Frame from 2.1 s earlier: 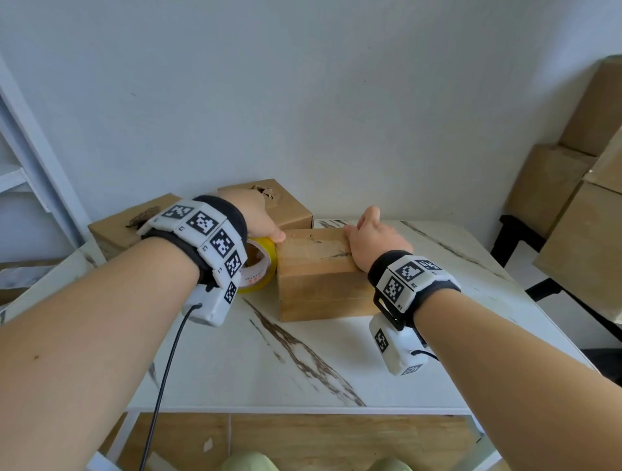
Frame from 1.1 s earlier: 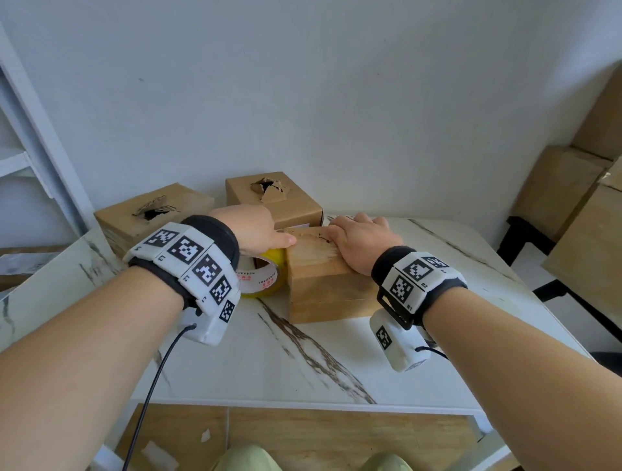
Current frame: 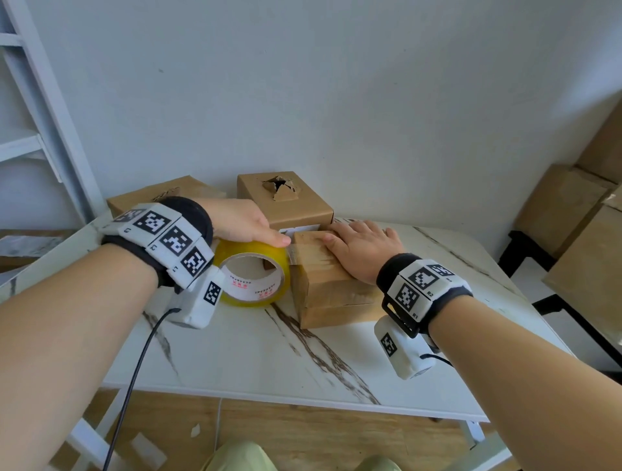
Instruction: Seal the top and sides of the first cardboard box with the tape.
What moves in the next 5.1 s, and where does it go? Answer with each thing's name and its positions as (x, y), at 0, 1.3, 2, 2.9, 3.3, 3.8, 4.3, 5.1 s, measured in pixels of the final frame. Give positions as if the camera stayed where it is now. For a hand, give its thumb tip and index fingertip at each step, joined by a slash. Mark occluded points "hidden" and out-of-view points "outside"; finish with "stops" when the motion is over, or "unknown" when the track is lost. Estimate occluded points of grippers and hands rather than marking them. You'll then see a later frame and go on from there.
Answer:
taped cardboard box with shipping label: (335, 280) (326, 264) (333, 236) (378, 260) (376, 260) (376, 268) (368, 265) (366, 267)
yellow tape roll: (252, 273) (225, 236) (211, 210) (289, 246) (293, 249) (305, 253) (266, 267) (280, 274)
left hand: (295, 238)/(261, 252) (270, 192)/(241, 214) (254, 169)/(219, 181) (322, 203)/(326, 199) (326, 210)/(314, 228) (339, 203)/(297, 233) (312, 234)/(274, 249) (317, 245)/(280, 258)
right hand: (325, 230)/(326, 227) (296, 270)/(280, 184) (333, 228)/(328, 157) (405, 272)/(373, 195) (370, 222)/(370, 162) (353, 232)/(336, 187) (358, 235)/(338, 196) (333, 208)/(352, 203)

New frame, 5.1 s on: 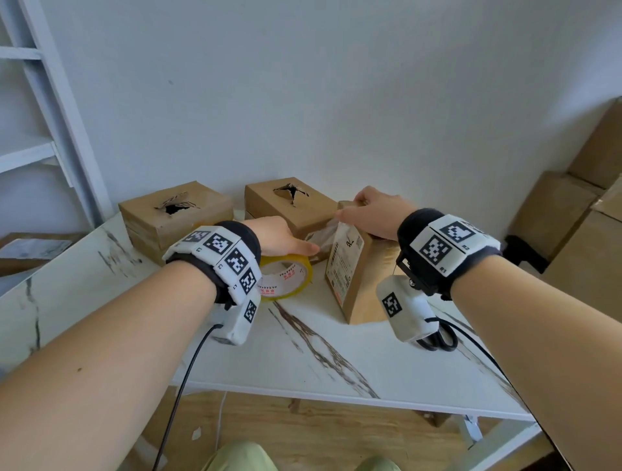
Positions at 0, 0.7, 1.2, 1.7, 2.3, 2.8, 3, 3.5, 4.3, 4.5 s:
taped cardboard box with shipping label: (365, 268) (372, 263) (387, 247) (388, 235) (384, 231) (349, 257) (340, 266) (348, 271) (378, 247) (386, 247)
yellow tape roll: (283, 275) (280, 251) (247, 261) (259, 264) (278, 254) (252, 259) (255, 256) (288, 242) (270, 231) (287, 244)
left hand: (318, 247)/(283, 259) (308, 207)/(284, 239) (279, 221)/(242, 234) (292, 228)/(255, 237) (311, 217)/(320, 201) (291, 226)/(281, 236) (295, 228)/(288, 239) (324, 215)/(319, 216) (311, 188)/(289, 209) (323, 204)/(301, 225)
right hand: (333, 212)/(352, 207) (358, 209)/(368, 207) (396, 199)/(397, 214) (407, 185)/(403, 194) (412, 188)/(393, 201) (372, 226)/(363, 233) (365, 238)/(352, 225) (307, 238)/(303, 206) (384, 218)/(368, 193) (400, 211)/(388, 188)

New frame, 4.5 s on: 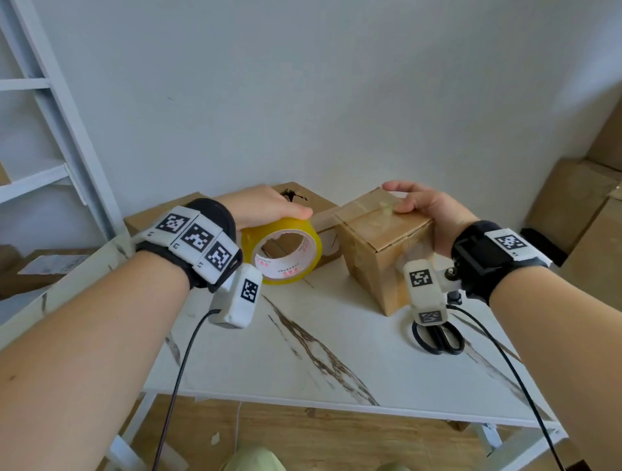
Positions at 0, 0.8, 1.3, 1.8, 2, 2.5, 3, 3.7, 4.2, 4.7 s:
taped cardboard box with shipping label: (384, 249) (390, 254) (388, 256) (374, 248) (373, 243) (375, 250) (374, 262) (368, 275) (359, 279) (350, 281)
yellow tape roll: (282, 251) (319, 253) (317, 256) (307, 233) (293, 235) (265, 265) (278, 278) (286, 278) (287, 279) (281, 280)
left hand: (315, 208)/(295, 231) (345, 216)/(310, 230) (341, 213)/(319, 245) (330, 185)/(323, 215) (322, 190)/(303, 222) (306, 230)/(274, 246) (312, 249)/(282, 254) (311, 248)/(285, 257) (312, 249)/(287, 264) (311, 248)/(289, 262)
right hand: (396, 211)/(383, 188) (385, 194)/(386, 206) (376, 241)/(370, 192) (373, 221)/(367, 188) (378, 216)/(372, 190) (395, 225)/(396, 229) (400, 234)/(400, 238) (387, 251)/(394, 249) (349, 241)/(362, 223) (358, 234)/(332, 235)

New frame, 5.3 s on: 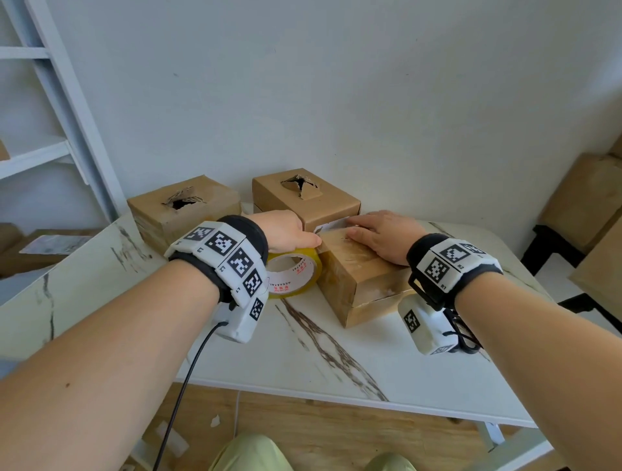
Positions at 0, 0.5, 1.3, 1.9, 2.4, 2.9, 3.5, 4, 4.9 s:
taped cardboard box with shipping label: (362, 274) (387, 274) (390, 279) (400, 272) (398, 281) stops
yellow tape roll: (291, 272) (307, 279) (351, 294) (351, 294) (334, 290) (313, 292) (313, 290) (323, 294) (323, 299)
black-handled scissors: (464, 335) (464, 335) (464, 335) (464, 335) (492, 341) (515, 295) (563, 299) (602, 340) outside
left hand: (321, 236)/(298, 251) (325, 240)/(338, 238) (372, 263)/(325, 257) (391, 255)/(358, 230) (350, 234)/(319, 248) (329, 241)/(317, 243) (328, 244)/(329, 230) (334, 245)/(335, 235) (334, 245)/(346, 247)
right hand: (345, 228)/(341, 222) (421, 215)/(407, 212) (375, 236)/(401, 233) (464, 291)/(469, 295) (468, 329)/(477, 318) (510, 280)/(494, 266) (538, 282)/(530, 279) (525, 296)/(539, 305) (502, 254)/(515, 252)

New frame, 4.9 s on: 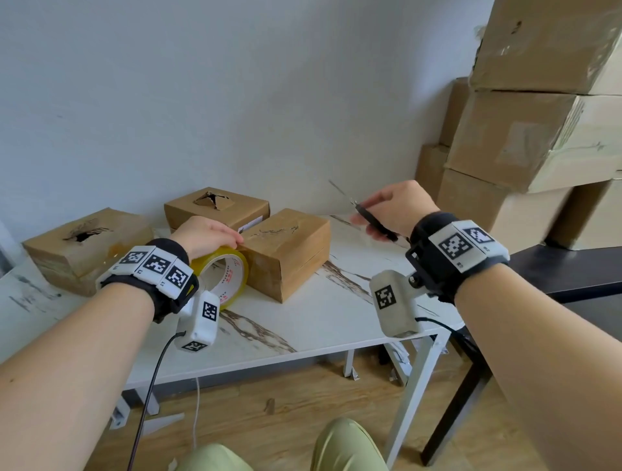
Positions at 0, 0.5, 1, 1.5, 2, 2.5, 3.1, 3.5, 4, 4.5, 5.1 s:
yellow tape roll: (220, 278) (216, 275) (220, 272) (220, 274) (202, 276) (202, 276) (202, 276) (202, 276) (202, 276) (202, 276) (211, 275)
black-handled scissors: (367, 215) (338, 184) (374, 176) (311, 177) (326, 170) (218, 190) (151, 193) (105, 214) (126, 216) (153, 209) (234, 226)
scrap of clear tape: hidden hidden hidden (303, 196) hidden hidden (113, 289) (99, 306) (106, 316) stops
left hand: (236, 242)/(247, 241) (234, 243)/(246, 241) (239, 240)/(250, 239) (239, 245)/(238, 234) (292, 194)/(290, 203) (177, 208)/(179, 213) (136, 294)/(133, 280) (141, 305)/(123, 305) (98, 315)/(99, 308) (109, 291)/(104, 284) (214, 267)/(234, 240)
right hand: (349, 220)/(358, 216) (330, 187)/(339, 189) (361, 166)/(378, 183) (309, 168)/(311, 188) (306, 169)/(315, 183) (221, 198)/(235, 207) (168, 188)/(182, 199) (136, 204)/(155, 221) (157, 205)/(173, 217) (180, 202)/(193, 212) (240, 225)/(255, 234)

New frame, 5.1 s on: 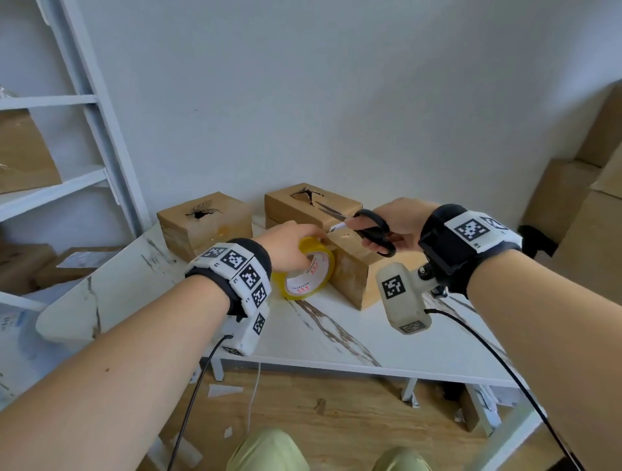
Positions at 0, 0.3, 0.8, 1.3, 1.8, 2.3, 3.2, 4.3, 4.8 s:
taped cardboard box with shipping label: (362, 269) (362, 269) (362, 269) (362, 269) (362, 269) (362, 269) (362, 269) (390, 253) (391, 252)
yellow tape roll: (304, 269) (303, 271) (312, 270) (311, 269) (311, 270) (312, 272) (307, 286) stops
black-handled scissors: (362, 227) (368, 233) (388, 238) (390, 248) (364, 249) (377, 237) (416, 227) (454, 303) hidden
left hand: (307, 261)/(328, 238) (318, 266)/(335, 233) (316, 264)/(341, 233) (309, 266)/(341, 232) (308, 268)/(340, 230) (306, 272)/(341, 229) (343, 244)/(334, 241) (357, 235)/(343, 241) (358, 232)/(342, 240)
right hand: (343, 224)/(354, 236) (348, 233)/(364, 244) (369, 230)/(383, 249) (369, 243)/(383, 261) (346, 246)/(362, 258) (356, 232)/(369, 244) (408, 223)/(413, 234) (384, 230)/(415, 236) (385, 231)/(408, 242)

